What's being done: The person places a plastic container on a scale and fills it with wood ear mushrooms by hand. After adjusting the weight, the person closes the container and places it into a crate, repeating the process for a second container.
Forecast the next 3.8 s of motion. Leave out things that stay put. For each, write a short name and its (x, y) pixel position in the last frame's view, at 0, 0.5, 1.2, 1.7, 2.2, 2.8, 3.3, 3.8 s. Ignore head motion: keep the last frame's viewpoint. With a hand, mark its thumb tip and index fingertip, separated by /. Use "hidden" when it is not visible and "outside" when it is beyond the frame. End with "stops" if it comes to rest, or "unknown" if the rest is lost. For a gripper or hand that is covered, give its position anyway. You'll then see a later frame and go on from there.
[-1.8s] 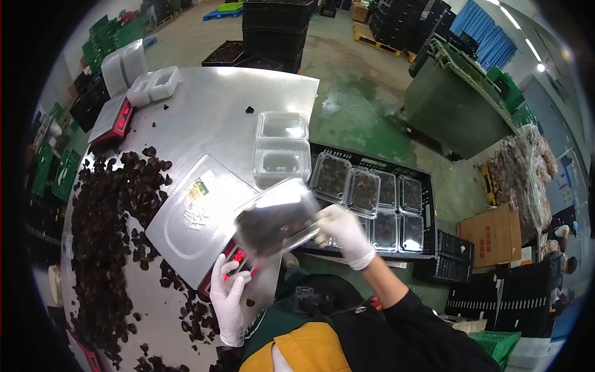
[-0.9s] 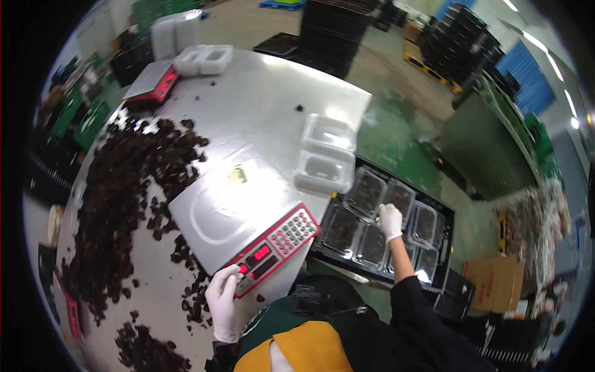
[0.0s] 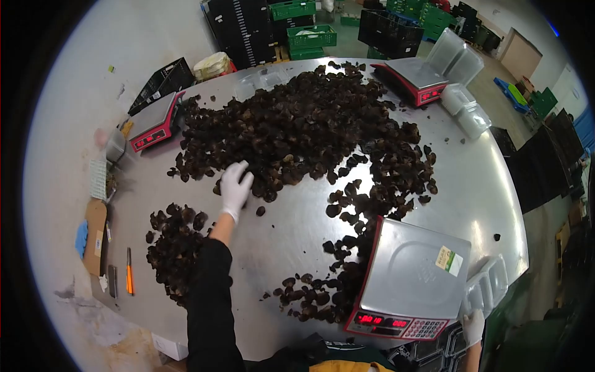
clear plastic clamshell container: (484, 288) (485, 288) (507, 293) (431, 281) (428, 277) stops
left hand: (250, 174)/(246, 164) (284, 168)/(274, 157) (295, 264)/(288, 237) (299, 280)/(300, 269) (332, 309)/(334, 297) (311, 255)/(313, 251) (300, 286)/(291, 260) (302, 273)/(298, 255)
right hand: (466, 317)/(470, 316) (465, 322)/(471, 318) (494, 313)/(496, 318) (424, 324)/(433, 319) (448, 313)/(449, 315) (453, 310)/(451, 316) (459, 304)/(456, 307) (444, 305)/(444, 305)

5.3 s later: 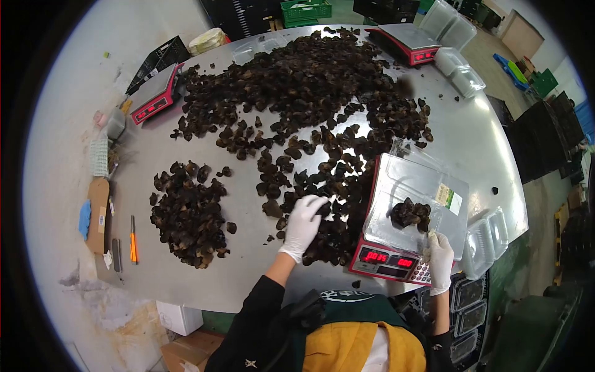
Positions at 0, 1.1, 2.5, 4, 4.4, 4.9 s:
left hand: (317, 216)/(325, 199) (336, 210)/(339, 197) (339, 213)/(336, 206) (390, 223)/(407, 213) (312, 187)/(315, 176) (292, 209)/(297, 200)
right hand: (431, 233)/(428, 232) (430, 235)/(431, 230) (436, 240)/(436, 234) (417, 228)/(420, 222) (441, 236)/(444, 224) (442, 235)/(442, 226)

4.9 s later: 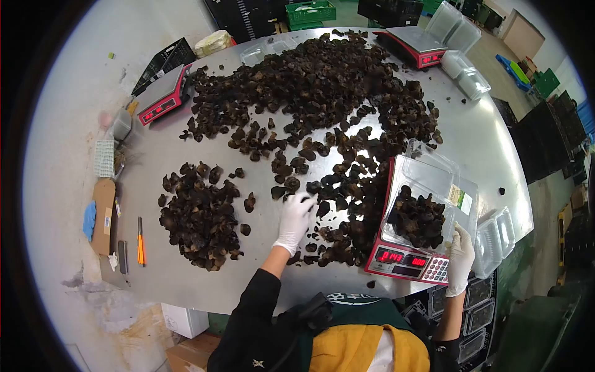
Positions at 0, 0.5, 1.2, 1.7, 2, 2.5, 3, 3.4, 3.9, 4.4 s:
clear plastic clamshell container: (421, 203) (420, 202) (419, 201) (418, 201) (418, 199) (422, 200) (422, 201) (426, 209) (416, 223) (471, 237)
bunch of wood ear mushrooms: (416, 219) (416, 219) (416, 219) (415, 213) (414, 210) (418, 214) (418, 214) (427, 224) (422, 225) (478, 240)
left hand: (308, 210)/(313, 201) (311, 190)/(309, 189) (303, 172)/(309, 167) (266, 194)/(266, 179) (332, 200)/(338, 179) (337, 187)/(338, 179) (378, 180)/(378, 167) (391, 158)/(402, 146) (387, 244)/(387, 224) (443, 251)/(447, 222)
right hand: (455, 234)/(454, 225) (445, 238)/(451, 233) (454, 240)/(459, 233) (416, 242)/(428, 227) (418, 230)/(426, 211) (453, 245)/(453, 239) (437, 242)/(433, 239) (455, 245)/(439, 248) (441, 250)/(434, 250) (486, 277)/(488, 273)

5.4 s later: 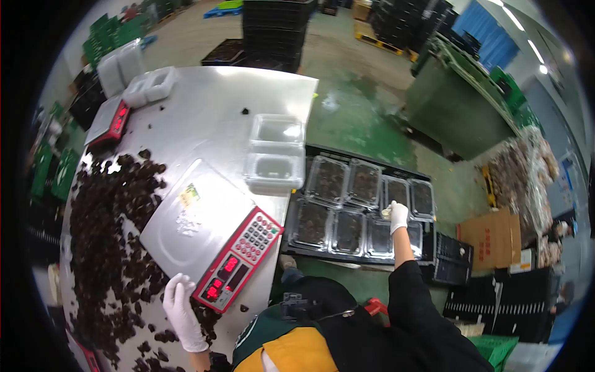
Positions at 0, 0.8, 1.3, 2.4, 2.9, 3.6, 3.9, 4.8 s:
clear plastic clamshell container: (276, 153) (267, 155) (188, 221) (198, 210) (197, 222) (183, 236) (179, 237) (178, 246)
bunch of wood ear mushrooms: hidden hidden hidden hidden hidden (168, 288) (202, 248) (197, 253)
left hand: (179, 284)/(180, 275) (181, 328)/(180, 320) (177, 285)/(174, 287) (155, 298)/(143, 279) (133, 324)/(128, 320) (159, 299)/(148, 289) (185, 272)/(172, 250) (146, 368)/(134, 366)
right hand: (391, 198)/(387, 206) (276, 165)/(284, 168) (225, 256)/(222, 249) (229, 205)/(234, 207) (226, 212)/(231, 212) (213, 224)/(218, 225) (207, 224)/(212, 227) (208, 221)/(213, 225)

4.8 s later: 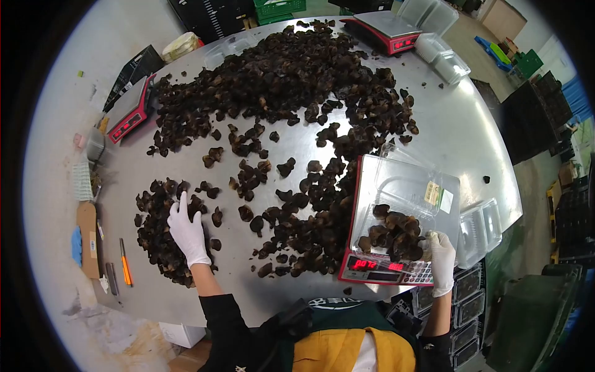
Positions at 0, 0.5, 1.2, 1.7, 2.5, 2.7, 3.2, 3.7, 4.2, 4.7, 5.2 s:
clear plastic clamshell container: (398, 216) (397, 219) (395, 207) (399, 214) (409, 220) (407, 219) (398, 213) (404, 214) (386, 228) (430, 282) (436, 295)
bunch of wood ear mushrooms: (394, 233) (394, 233) (400, 236) (390, 228) (404, 235) (400, 234) (403, 236) (397, 229) (386, 227) (432, 280) (436, 295)
left hand: (195, 214)/(184, 197) (318, 229)/(317, 212) (413, 255)/(425, 230) (318, 213)/(319, 204) (389, 242)/(404, 216) (367, 230)/(380, 204) (401, 255)/(417, 236) (362, 162)/(371, 151) (350, 251)/(348, 229) (389, 305)/(400, 286) (360, 269)/(367, 263)
right hand: (433, 233)/(426, 235) (430, 237)/(425, 238) (425, 230)/(421, 230) (431, 235)/(429, 232) (433, 242)/(433, 235) (435, 250)/(436, 242) (417, 247)/(415, 245) (429, 249)/(414, 247) (418, 252)/(410, 253) (462, 300)/(459, 296) (456, 297)/(456, 303)

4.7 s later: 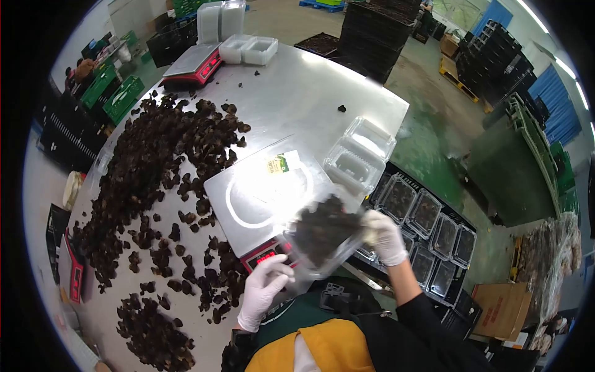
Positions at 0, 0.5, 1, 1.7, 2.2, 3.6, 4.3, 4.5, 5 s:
clear plastic clamshell container: (324, 232) (385, 228) (374, 236) (374, 236) hidden hidden hidden hidden hidden
clear plastic clamshell container: (359, 155) (359, 155) (360, 152) (360, 151) (357, 156) (264, 199) (259, 197) (259, 197) (260, 202)
bunch of wood ear mushrooms: (324, 230) (385, 229) (372, 237) hidden hidden hidden hidden hidden hidden
bunch of wood ear mushrooms: hidden hidden hidden hidden hidden (207, 225) (255, 215) stops
left hand: (287, 279)/(284, 258) (246, 268)/(247, 260) (222, 255)/(219, 246) (205, 188)/(205, 176) (193, 251)/(188, 241) (203, 230)/(196, 221) (188, 278)/(166, 265) (174, 257)/(155, 243) (198, 230)/(197, 230)
right hand: (371, 223)/(367, 222) (405, 216)/(410, 220) (342, 178)/(349, 174) (351, 180)/(356, 176) (359, 162)/(366, 165) (291, 200)/(294, 200) (283, 198)/(284, 200) (280, 199)/(282, 199) (284, 201)/(287, 197)

